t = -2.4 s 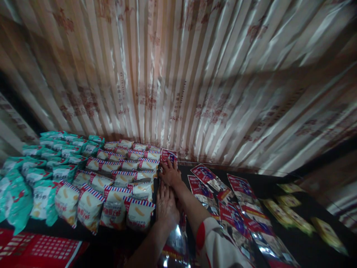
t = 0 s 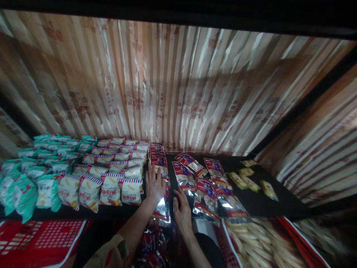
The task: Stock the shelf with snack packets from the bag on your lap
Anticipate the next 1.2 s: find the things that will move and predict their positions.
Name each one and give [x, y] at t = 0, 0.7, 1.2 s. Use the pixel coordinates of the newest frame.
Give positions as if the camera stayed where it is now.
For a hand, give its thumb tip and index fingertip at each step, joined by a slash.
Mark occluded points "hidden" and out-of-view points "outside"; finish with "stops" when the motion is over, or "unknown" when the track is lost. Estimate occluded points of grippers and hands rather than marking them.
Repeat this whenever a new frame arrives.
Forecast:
left hand: [162, 180]/[160, 168] [160, 215]/[154, 200] [159, 215]/[155, 199]
right hand: [175, 198]/[174, 191] [169, 195]/[169, 187] [168, 196]/[167, 186]

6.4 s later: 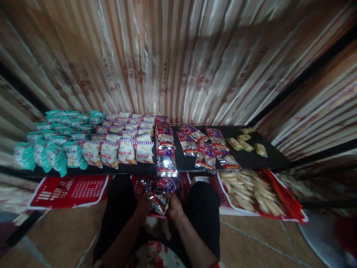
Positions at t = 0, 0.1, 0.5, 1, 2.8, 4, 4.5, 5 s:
red and purple foil snack packet: [159, 202] [159, 202] [163, 205] [174, 201] [177, 173] [169, 138] [166, 130] [164, 127]
right hand: [165, 191]/[168, 193] [165, 191]/[169, 193] [169, 194]/[172, 193] [178, 200]/[181, 199] [184, 176]/[186, 172] [175, 137]/[175, 134] [172, 131]/[170, 129] [170, 128]/[168, 130]

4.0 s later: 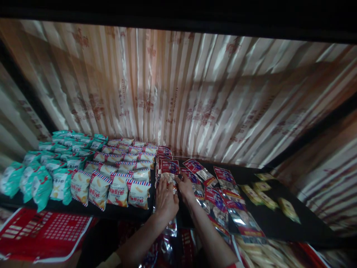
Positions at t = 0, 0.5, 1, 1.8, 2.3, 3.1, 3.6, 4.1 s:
red and purple foil snack packet: [168, 177] [166, 166] [165, 161] [164, 159] [164, 159] [163, 159] [164, 162] [164, 162]
left hand: [174, 195]/[172, 182] [172, 179]/[170, 170] [170, 172]/[169, 165] [168, 172]/[166, 163] [167, 172]/[165, 163] [168, 173]/[168, 164] [170, 186]/[169, 177] [169, 222]/[169, 207]
right hand: [176, 177]/[176, 172] [174, 167]/[171, 164] [172, 163]/[169, 164] [170, 160]/[168, 161] [169, 160]/[168, 158] [170, 160]/[168, 158] [173, 172]/[170, 168] [173, 200]/[169, 194]

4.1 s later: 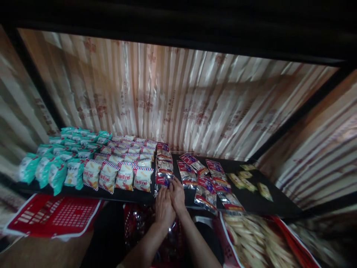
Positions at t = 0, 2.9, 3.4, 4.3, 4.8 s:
red and purple foil snack packet: hidden [147, 226] [147, 233] [156, 243] [164, 245]
left hand: [169, 201]/[168, 190] [139, 224]/[141, 217] [142, 225]/[142, 223] [147, 249]/[147, 241] [160, 260]/[164, 242]
right hand: [172, 184]/[169, 180] [153, 234]/[150, 240] [153, 234]/[152, 242] [162, 235]/[163, 246] [178, 234]/[171, 234]

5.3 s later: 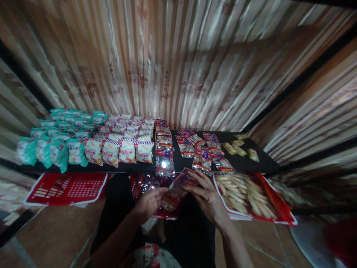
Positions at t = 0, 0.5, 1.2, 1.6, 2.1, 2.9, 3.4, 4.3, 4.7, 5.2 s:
red and purple foil snack packet: [178, 189] [184, 185] [187, 178] [187, 174] [180, 170] [177, 159] [172, 145] [165, 130] stops
left hand: [159, 191]/[167, 190] [170, 194]/[171, 186] [179, 187]/[178, 182] [182, 184]/[180, 181] [184, 180]/[186, 181] [172, 161]/[171, 162] unknown
right hand: [192, 189]/[183, 188] [195, 185]/[189, 182] [191, 177]/[192, 168] [188, 174]/[186, 166] [185, 170]/[186, 165] [184, 163]/[186, 159] [179, 146]/[178, 144] [172, 132]/[169, 133] stops

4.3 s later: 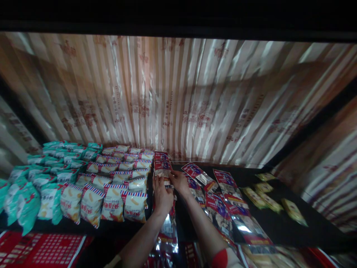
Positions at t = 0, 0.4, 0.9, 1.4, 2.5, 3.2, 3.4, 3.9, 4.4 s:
right hand: [171, 173]/[168, 173] [170, 171]/[168, 173] [169, 172]/[167, 173] [166, 170]/[165, 166] [155, 168]/[155, 162] [155, 168]/[155, 164] [155, 168]/[155, 164] [155, 167]/[156, 160] [155, 165]/[157, 159]

